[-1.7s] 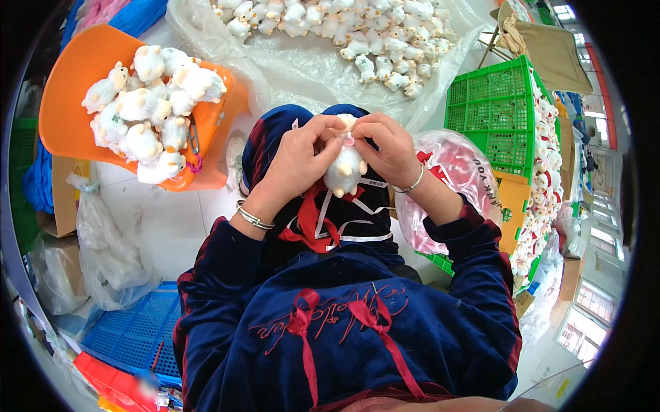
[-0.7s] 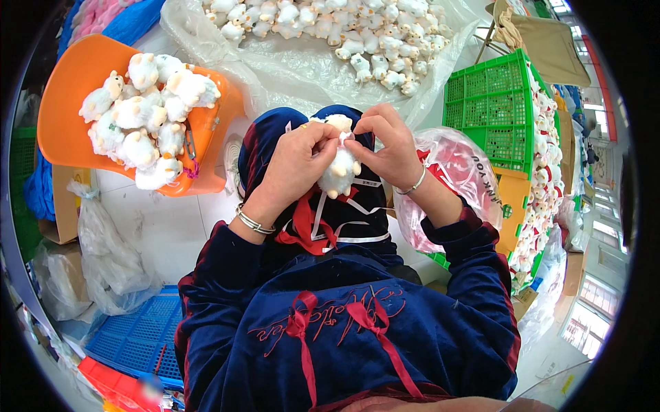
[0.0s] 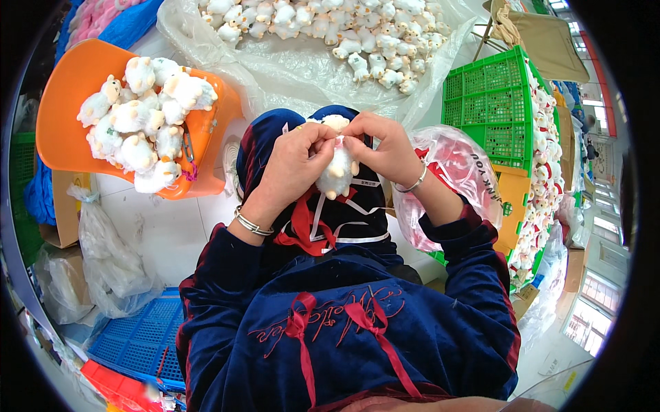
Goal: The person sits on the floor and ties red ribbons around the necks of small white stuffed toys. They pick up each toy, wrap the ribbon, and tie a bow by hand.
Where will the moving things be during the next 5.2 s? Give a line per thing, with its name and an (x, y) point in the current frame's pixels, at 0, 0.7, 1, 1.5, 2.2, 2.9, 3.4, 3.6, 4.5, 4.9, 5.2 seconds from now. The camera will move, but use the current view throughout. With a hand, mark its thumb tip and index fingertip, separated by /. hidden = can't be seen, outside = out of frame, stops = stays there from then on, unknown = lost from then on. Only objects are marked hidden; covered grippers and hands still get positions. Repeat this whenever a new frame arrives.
right hand: (347, 144)/(344, 136) (351, 128)/(346, 137) (367, 118)/(356, 118) (348, 134)/(348, 133) (352, 110)/(342, 110) (351, 122)/(350, 116) (354, 127)/(353, 146) (358, 136)/(345, 142) (344, 132)/(340, 121) (344, 132)/(341, 121) (345, 128)/(346, 126)

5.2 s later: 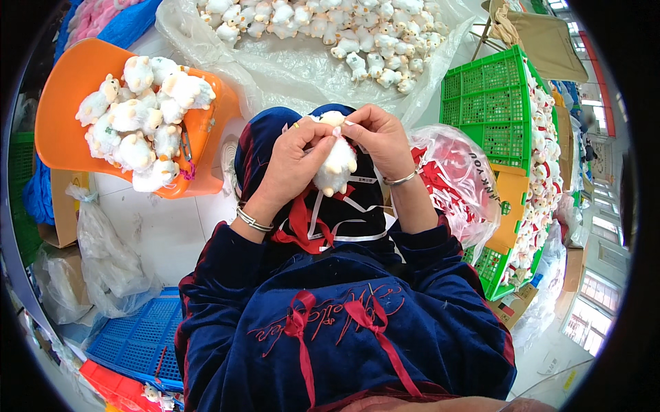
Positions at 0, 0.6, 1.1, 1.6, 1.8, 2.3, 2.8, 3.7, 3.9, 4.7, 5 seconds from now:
right hand: (343, 127)/(344, 125) (343, 131)/(337, 121) (342, 129)/(338, 125) (336, 122)/(337, 120) (335, 123)/(335, 120) (343, 139)/(340, 136) (342, 140)/(343, 133) (339, 143)/(339, 134) (340, 139)/(341, 132) (341, 145)/(346, 137) (341, 145)/(344, 138)

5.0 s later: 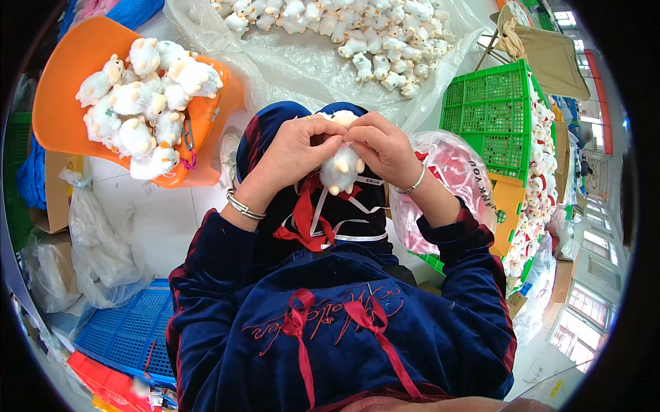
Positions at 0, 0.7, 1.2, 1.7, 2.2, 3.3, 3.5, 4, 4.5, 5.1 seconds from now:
right hand: (350, 145)/(354, 137) (352, 150)/(358, 144) (352, 151)/(359, 146) (350, 152)/(357, 148) (352, 153)/(356, 150) (351, 153)/(361, 149) (351, 152)/(360, 148) (349, 151)/(360, 147) (349, 148)/(359, 144) (351, 146)/(355, 141)

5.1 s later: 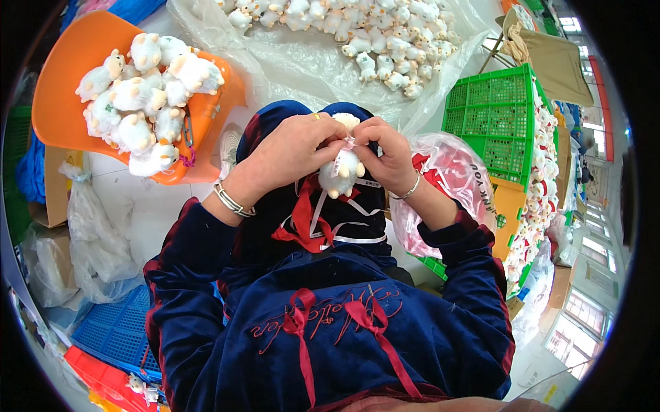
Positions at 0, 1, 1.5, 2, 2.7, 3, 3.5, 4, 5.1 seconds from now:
left hand: (342, 147)/(342, 138) (343, 147)/(341, 140) (343, 147)/(340, 141) (326, 142)/(326, 143) (342, 166)/(332, 150) (333, 154)/(332, 146) (333, 148)/(331, 145) (335, 149)/(334, 144) (341, 140)/(335, 137)
right hand: (352, 147)/(356, 142) (361, 152)/(356, 134) (356, 150)/(356, 136) (374, 137)/(363, 130) (361, 154)/(360, 147) (359, 149)/(356, 145) (360, 153)/(356, 142) (369, 160)/(358, 139) (365, 144)/(357, 153)

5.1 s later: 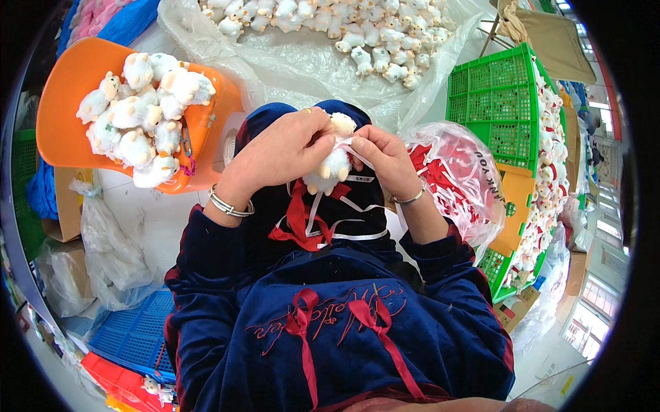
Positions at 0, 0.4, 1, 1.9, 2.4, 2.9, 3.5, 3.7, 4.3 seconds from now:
right hand: (355, 140)/(348, 149) (357, 136)/(348, 147) (354, 142)/(350, 135) (363, 156)/(368, 146) (354, 154)/(355, 148) (357, 152)/(356, 154) (343, 147)/(348, 143) (343, 146)/(345, 145) (368, 130)/(362, 120)

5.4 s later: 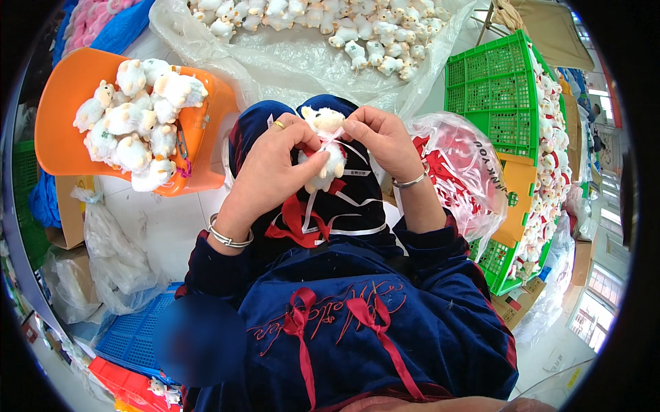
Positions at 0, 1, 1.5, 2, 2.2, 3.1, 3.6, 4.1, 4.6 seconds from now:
thin pink ribbon: (329, 138) (328, 139) (324, 137) (329, 139) (330, 137) (330, 145) (329, 145) (334, 149) (334, 151)
left hand: (320, 152)/(309, 152) (306, 151)/(301, 150) (308, 134)/(307, 131) (320, 134)/(312, 134) (320, 133)/(312, 134) (329, 152)/(313, 147) (314, 149)/(314, 145) (320, 146)/(316, 147) (321, 140)/(318, 144)
right hand: (345, 123)/(343, 132) (348, 129)/(341, 128) (337, 135)/(337, 135) (340, 146)/(346, 139) (342, 143)/(345, 139) (342, 149)/(349, 146) (343, 152)/(342, 143) (348, 158)/(350, 161) (359, 166)/(352, 158)

